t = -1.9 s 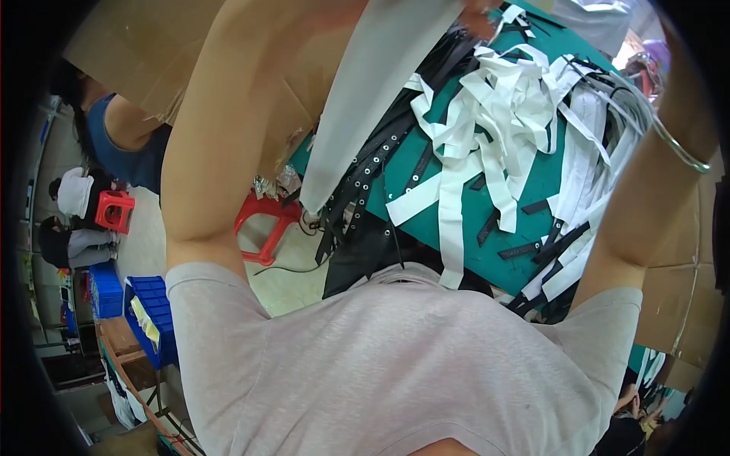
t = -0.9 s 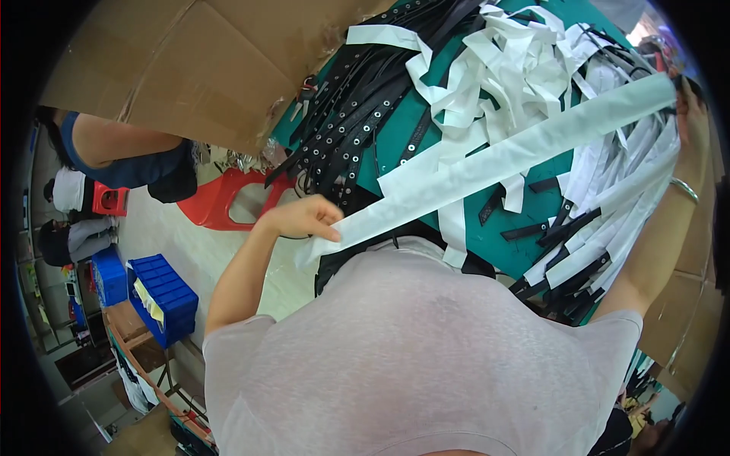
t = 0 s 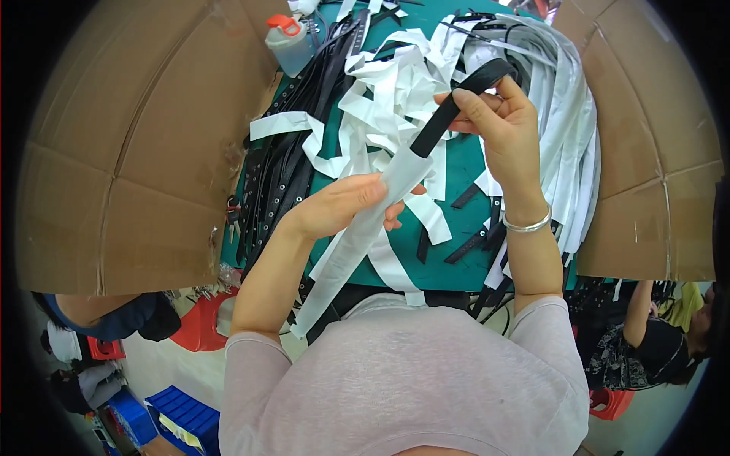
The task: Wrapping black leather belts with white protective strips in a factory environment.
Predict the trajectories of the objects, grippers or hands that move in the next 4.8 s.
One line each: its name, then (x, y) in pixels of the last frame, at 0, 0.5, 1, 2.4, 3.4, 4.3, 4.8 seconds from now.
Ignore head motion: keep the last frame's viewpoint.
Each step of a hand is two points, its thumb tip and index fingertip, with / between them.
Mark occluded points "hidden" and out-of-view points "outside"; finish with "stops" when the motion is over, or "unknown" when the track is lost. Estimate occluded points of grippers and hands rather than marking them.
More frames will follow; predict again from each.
black leather belt with eyelets: (443, 117) (415, 108) (399, 98) (557, 23) hidden hidden hidden
white protective sleeve: (359, 234) (345, 234) (340, 224) (596, 97) hidden hidden hidden
black leather belt with eyelets: hidden hidden hidden hidden hidden (333, 196) (406, 127)
white protective sleeve: hidden hidden hidden hidden (325, 183) (297, 294) (329, 269)
left hand: (382, 174)/(416, 200) (371, 192)/(391, 200) (368, 154)/(397, 167) (426, 147)/(425, 142) (261, 297)/(255, 272) (293, 267)/(295, 262) (339, 262)/(336, 255)
right hand: (454, 97)/(452, 88) (445, 66)/(431, 63) (410, 77)/(396, 78) (455, 75)/(474, 83) (318, 220)/(319, 223) (345, 248)/(342, 262) (386, 198)/(390, 193)

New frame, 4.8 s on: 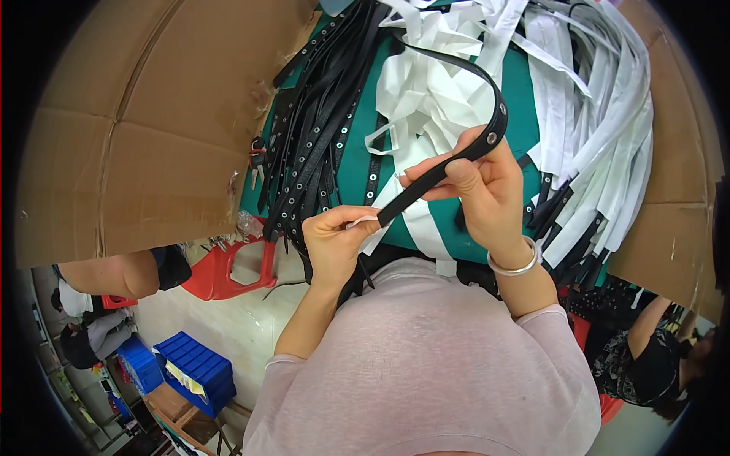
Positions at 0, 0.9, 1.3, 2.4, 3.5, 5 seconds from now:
black leather belt with eyelets: (485, 78) (477, 76) (482, 76) (487, 76) (388, 120) (376, 108)
white protective sleeve: (365, 228) (372, 224) (373, 227) (372, 228) (356, 252) (333, 242)
left hand: (376, 221)/(375, 212) (384, 213)/(378, 206) (386, 216)/(379, 209) (388, 219)/(380, 217) (369, 244)/(376, 264) (333, 202)/(367, 220)
right hand: (453, 156)/(454, 151) (433, 154)/(436, 149) (440, 149)/(443, 143) (444, 147)/(446, 144) (392, 156)/(378, 170) (383, 75)/(366, 75)

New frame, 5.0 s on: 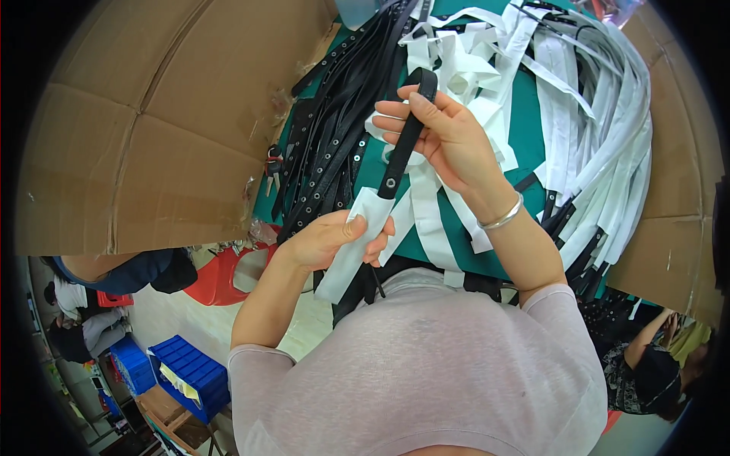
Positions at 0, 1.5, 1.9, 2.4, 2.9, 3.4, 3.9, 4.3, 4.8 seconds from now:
black leather belt with eyelets: (411, 128) (395, 118) (387, 119) (413, 93) (494, 52) (526, 140) (532, 168) stops
white protective sleeve: (350, 253) (350, 248) (350, 250) (342, 237) (370, 207) (538, 148) (641, 109) stops
white protective sleeve: hidden hidden hidden hidden hidden hidden hidden (470, 128) (304, 312)
left hand: (360, 213)/(388, 232) (372, 204)/(376, 222) (372, 211)/(375, 230) (371, 192)/(375, 216) (423, 137)/(434, 162) outside (490, 118)/(484, 116) (450, 82)/(481, 97) (262, 277)/(278, 259)
right hand: (412, 96)/(394, 93) (400, 95)/(379, 101) (382, 129)/(367, 126) (453, 15)/(414, 19) (427, 97)/(398, 88) (593, 51)/(594, 34) (495, 120)/(505, 107) (475, 171)/(492, 171) (341, 320)/(349, 313)

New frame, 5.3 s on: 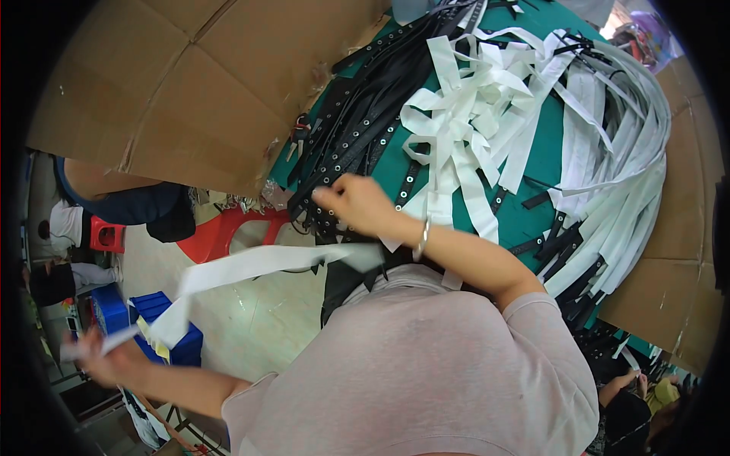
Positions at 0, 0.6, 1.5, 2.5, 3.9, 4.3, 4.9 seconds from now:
black leather belt with eyelets: hidden (435, 138) (523, 121) (520, 129) (526, 126) (512, 119) (500, 69)
white protective sleeve: (217, 274) (356, 246) (392, 219) (389, 218) (396, 228) (388, 234) (355, 185)
left hand: (82, 341)/(68, 331) (378, 215)/(379, 212) (407, 222)/(406, 212) (409, 220)/(404, 209) (438, 200)/(442, 180) (441, 173)/(448, 168) (284, 244)/(296, 214)
right hand: (318, 195)/(336, 195) (450, 169)/(438, 174) (510, 167)/(503, 155) (484, 180)/(484, 177) (498, 152)/(498, 150) (457, 167)/(456, 158) (425, 130)/(429, 109)

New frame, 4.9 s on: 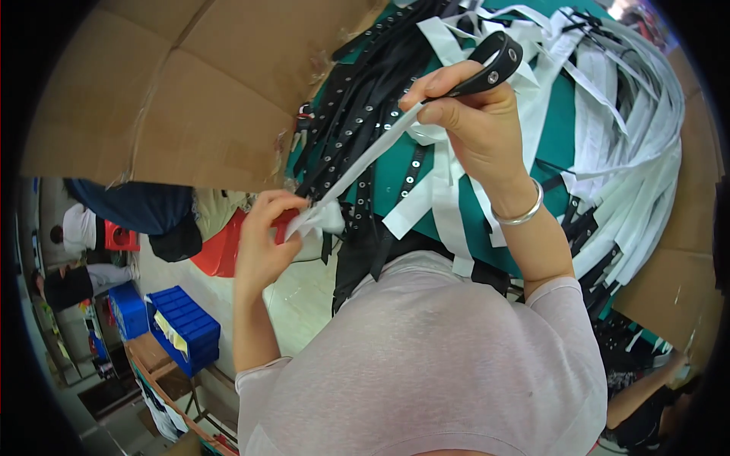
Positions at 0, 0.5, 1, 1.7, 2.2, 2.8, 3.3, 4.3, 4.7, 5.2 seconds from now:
black leather belt with eyelets: (496, 43) (451, 139) (451, 161) (409, 153) (416, 140) (406, 138) (426, 145) (417, 166) (421, 169) (425, 163)
white protective sleeve: (354, 173) (347, 228) (373, 281) (336, 280) (343, 272) (348, 266) (356, 251) (356, 257) (368, 252) (362, 280)
left hand: (289, 235)/(299, 204) (302, 238)/(300, 186) (369, 258)/(403, 270) (349, 232)/(385, 249) (379, 241)/(392, 216) (381, 218)/(403, 217) (395, 208)/(408, 220) (384, 213)/(385, 222) (396, 200)/(404, 208) (395, 231)/(391, 235)
right hand: (419, 113)/(422, 90) (374, 191)/(378, 183) (421, 175)/(391, 195) (379, 187)/(363, 197) (399, 174)/(386, 177) (390, 191)/(382, 199) (454, 146)/(443, 163) (630, 250)/(641, 256) (611, 256)/(610, 255) (629, 254)/(626, 258)

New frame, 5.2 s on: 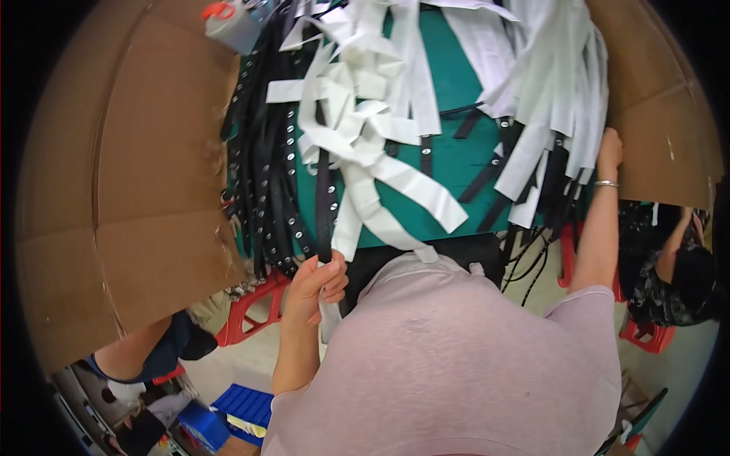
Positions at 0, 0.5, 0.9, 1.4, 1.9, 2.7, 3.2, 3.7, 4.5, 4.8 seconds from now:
black leather belt with eyelets: (325, 188) (309, 200) (305, 201) (308, 196) (295, 201) (295, 204) (283, 211) (287, 211) (269, 228) (263, 226)
white protective sleeve: (328, 319) (312, 322) (311, 323) (314, 324) (304, 327) (308, 326) (310, 328) (310, 329) (305, 335) (307, 328)
blue thread snips: (603, 153) (601, 161) (346, 241) (324, 217) (332, 251) (325, 256) (315, 187) (316, 189) (310, 160) (307, 247)
left hand: (334, 263)/(334, 267) (312, 289)/(311, 293) (301, 284)/(309, 291) (306, 290)/(315, 295) (285, 287)/(293, 297) (297, 291)/(306, 297) (310, 290)/(306, 294) (315, 293)/(312, 298) (303, 287)/(311, 293) (281, 266)/(308, 277)
right hand: (599, 130)/(599, 135) (592, 170)/(594, 177) (360, 253)/(346, 231) (332, 227)/(328, 206) (345, 260)/(337, 240) (333, 266)/(329, 245) (318, 198)/(323, 183) (316, 196)/(316, 185) (324, 165)/(322, 167) (310, 263)/(307, 255)

